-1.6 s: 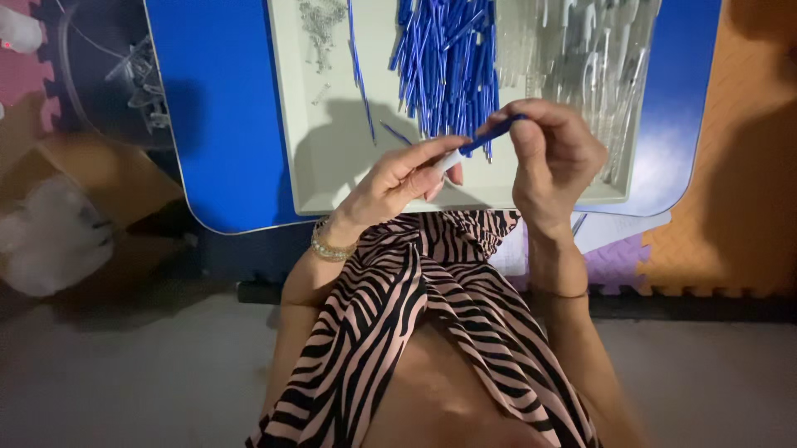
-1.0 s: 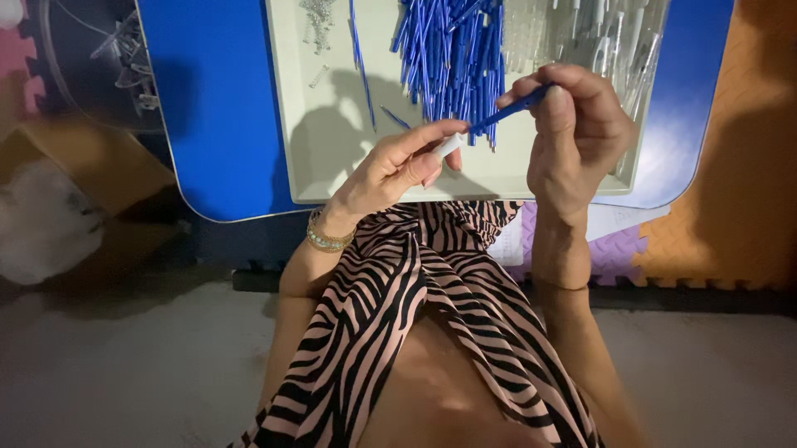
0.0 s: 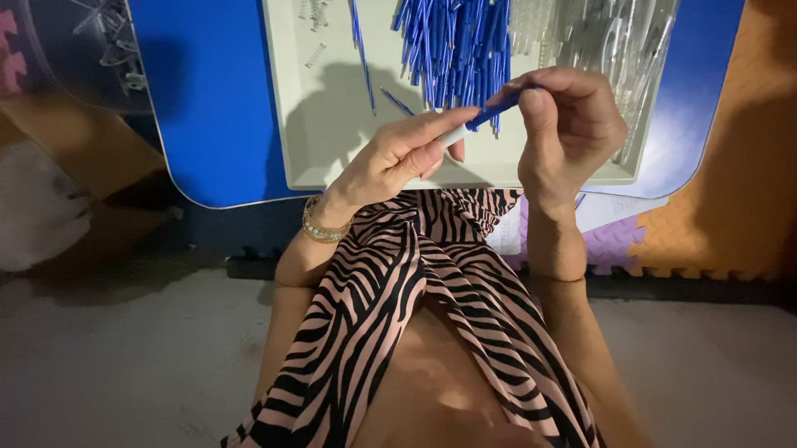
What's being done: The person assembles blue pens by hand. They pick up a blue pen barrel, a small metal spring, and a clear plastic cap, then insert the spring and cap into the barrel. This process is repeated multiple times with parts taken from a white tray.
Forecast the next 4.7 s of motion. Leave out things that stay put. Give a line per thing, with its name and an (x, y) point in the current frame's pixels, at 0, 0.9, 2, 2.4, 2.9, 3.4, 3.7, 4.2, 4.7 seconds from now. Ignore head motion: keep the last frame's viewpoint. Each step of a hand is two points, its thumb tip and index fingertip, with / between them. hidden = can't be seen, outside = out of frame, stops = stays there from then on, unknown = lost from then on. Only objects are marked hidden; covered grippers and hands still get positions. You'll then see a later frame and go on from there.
blue pen plunger tube: (498, 107) (484, 116) (477, 110) (474, 114) (512, 106) (517, 99) (518, 98) (531, 94) (531, 96)
left hand: (443, 148)/(467, 111) (441, 148)/(461, 115) (452, 165)/(470, 105) (431, 140)/(466, 108) (443, 157)/(465, 115) (436, 145)/(464, 117) (434, 144)/(460, 122) stops
right hand: (528, 87)/(534, 81) (511, 102)/(503, 97) (482, 104)/(483, 99) (486, 106)/(480, 99) (564, 79)/(560, 77) (567, 71)/(566, 71) (562, 76)/(553, 69) (581, 75)/(568, 59) (583, 76)/(578, 62)

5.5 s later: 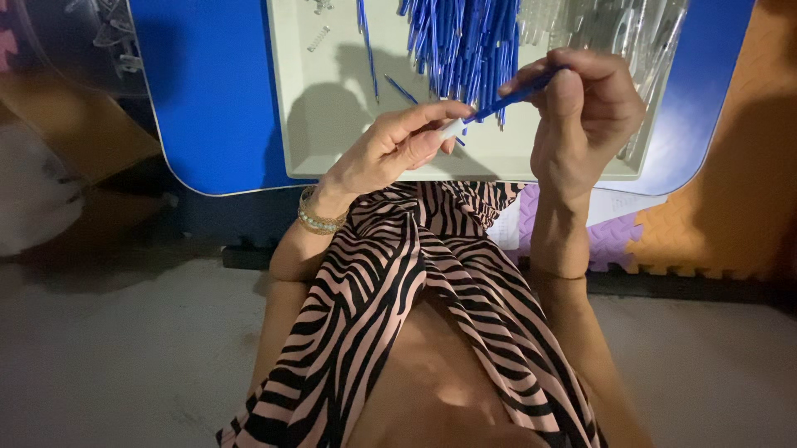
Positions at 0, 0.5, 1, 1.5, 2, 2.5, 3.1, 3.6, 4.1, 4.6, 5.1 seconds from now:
clear pen barrel with white clip: (440, 136) (439, 137) (436, 137) (437, 136) (435, 130) (436, 123) (438, 133) (435, 132) (421, 137) (222, 94) hidden
blue pen plunger tube: (518, 95) (514, 96) (510, 97) (498, 101) (483, 100) (477, 101) (485, 113) (470, 112) (463, 94) (187, 20) hidden
left hand: (438, 139)/(463, 112) (437, 139)/(462, 114) (434, 139)/(459, 114) (437, 140)/(461, 108) (445, 139)/(457, 105) (445, 130)/(454, 105) (450, 139)/(468, 104) (444, 137)/(475, 108) (429, 123)/(459, 95) (213, 76)/(220, 49) (81, 73)/(102, 65)
right hand: (564, 74)/(556, 61) (553, 77)/(547, 62) (550, 80)/(544, 66) (535, 84)/(529, 71) (509, 92)/(501, 76) (498, 94)/(490, 85) (512, 101)/(507, 98) (480, 103)/(483, 94) (472, 90)/(462, 78) (500, 86)/(491, 88) (401, 87)/(404, 71)

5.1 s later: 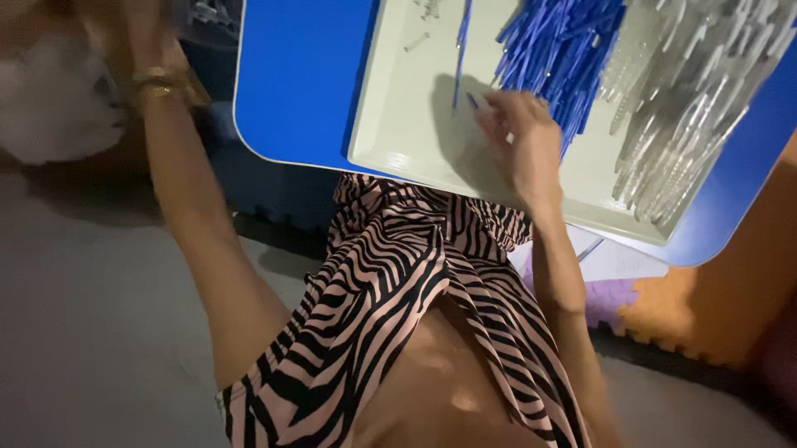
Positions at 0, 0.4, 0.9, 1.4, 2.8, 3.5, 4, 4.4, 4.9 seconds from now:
thin blue ink refill: (460, 62) (456, 44) (463, 103) (347, 74) (450, 87) (450, 77) (471, 51) (475, 58) (489, 126)
small metal spring: (416, 42) (416, 42) (416, 42) hidden (498, 124) (493, 127) (508, 103) hidden hidden
clear pen barrel with white clip: hidden hidden hidden hidden hidden hidden (524, 153) (517, 151) (483, 115)
left hand: (187, 20)/(207, 18) outside (457, 111)/(466, 99) (336, 65)/(340, 55) (454, 96)/(463, 86) (451, 79)/(458, 61) (463, 46)/(476, 20) (470, 55)/(482, 31) (487, 119)/(495, 74)
right hand: (479, 112)/(487, 98) (483, 81)/(477, 71) (472, 130)/(468, 103) (412, 53)/(418, 50) (479, 132)/(499, 123) (617, 160)/(620, 144) (559, 202)/(562, 188) (545, 201)/(549, 188) (492, 175)/(496, 164)

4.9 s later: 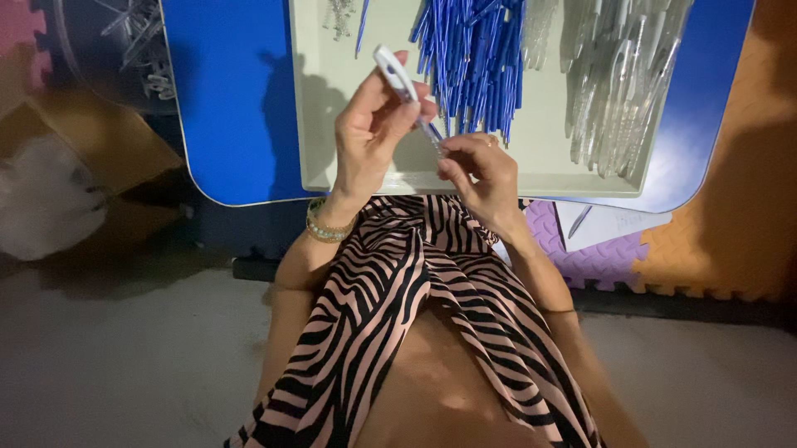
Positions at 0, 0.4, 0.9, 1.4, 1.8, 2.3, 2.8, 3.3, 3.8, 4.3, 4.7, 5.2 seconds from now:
thin blue ink refill: (417, 115) (388, 117) hidden hidden hidden hidden hidden hidden hidden hidden hidden hidden
clear pen barrel with white clip: (412, 105) (383, 102) (425, 110) (433, 117) (422, 125) (452, 133) (461, 168) (460, 175) (463, 180) (466, 173) stops
blue pen plunger tube: hidden hidden (501, 96) (489, 98) (479, 135) (491, 113) (525, 141) (523, 147) (516, 151) (510, 145) (494, 148) (511, 146)
left hand: (411, 108)/(405, 63) (382, 102)/(386, 68) (429, 119)/(438, 74) (435, 121)/(454, 89) (442, 130)/(452, 115) (455, 136)/(478, 98) (470, 176)/(487, 143) (470, 184)/(484, 152) (472, 188)/(489, 155) (467, 181)/(484, 153) (467, 171)/(488, 155) (470, 181)/(492, 154)
right hand: (443, 161)/(445, 149) (469, 67)/(495, 44) (500, 92)/(496, 88) (508, 114)/(505, 91) (472, 147)/(479, 127) (491, 121)/(499, 102) (500, 157)/(516, 129) (542, 142)/(515, 132) (514, 151)/(522, 140) (497, 143)/(517, 127) (509, 142)/(496, 142) (505, 136)/(513, 130)

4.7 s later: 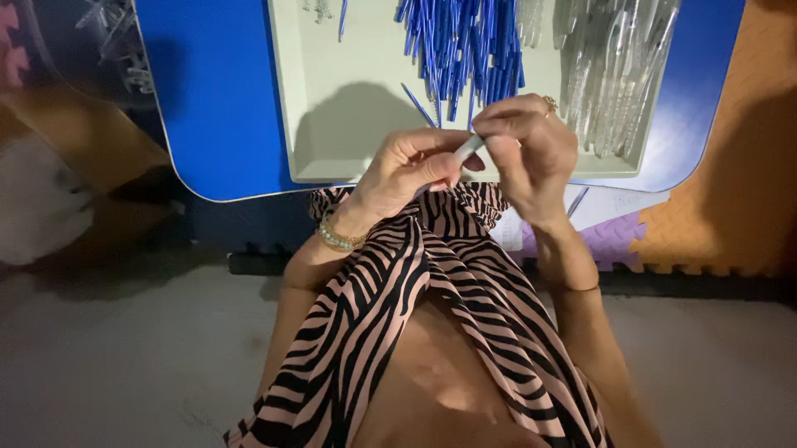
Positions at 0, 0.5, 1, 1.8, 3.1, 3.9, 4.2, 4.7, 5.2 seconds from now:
clear pen barrel with white clip: (453, 163) (458, 164) (450, 163) (454, 160) (446, 151) (438, 164) (445, 154) (452, 147) (441, 147)
blue pen plunger tube: (481, 136) (497, 133) (518, 127) (502, 133) (476, 123) (478, 131) hidden hidden hidden
left hand: (454, 160)/(476, 143) (458, 171)/(479, 142) (453, 171)/(471, 137) (465, 167)/(485, 129) (441, 154)/(467, 122) (443, 152)/(472, 131) (448, 157)/(471, 134) (452, 151)/(476, 127) (440, 148)/(463, 126)
right hand: (495, 128)/(483, 129) (490, 123)/(500, 116) (568, 90)/(553, 96) (507, 118)/(520, 109) (484, 119)/(477, 112) (480, 123)/(466, 122) (474, 129)/(480, 122) (476, 128)/(490, 119) (473, 124)/(472, 117)

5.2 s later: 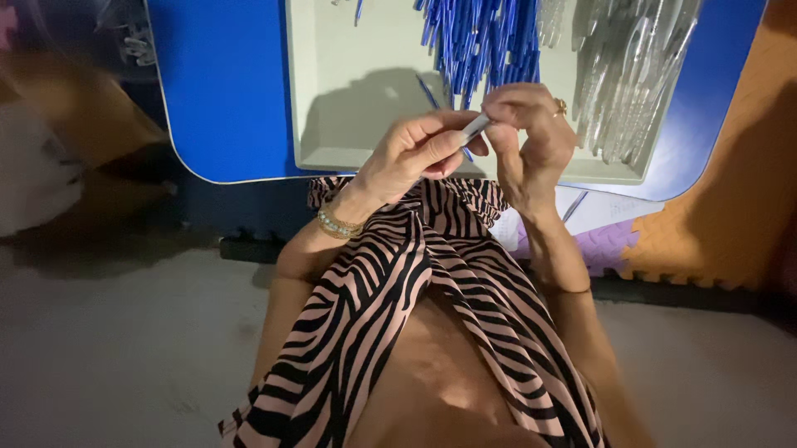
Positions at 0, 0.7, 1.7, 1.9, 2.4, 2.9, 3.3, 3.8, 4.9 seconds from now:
thin blue ink refill: (359, 11) (359, 11) outside (383, 9) (341, 70) (289, 66) (312, 67) (284, 55) (259, 44)
left hand: (458, 142)/(482, 121) (192, 44)/(214, 37) (355, 77)/(348, 42) (375, 78)/(372, 38) (345, 78)/(349, 77) (294, 66)/(273, 48) (335, 79)/(278, 24) (302, 57)/(305, 42) (275, 45)/(268, 16)
right hand: (495, 118)/(493, 112) (498, 110)/(500, 103) (409, 35)/(397, 5) (370, 89)/(394, 56) (486, 78)/(505, 46) (411, 46)/(411, 29) outside (340, 18)/outside (354, 77)/(355, 75)

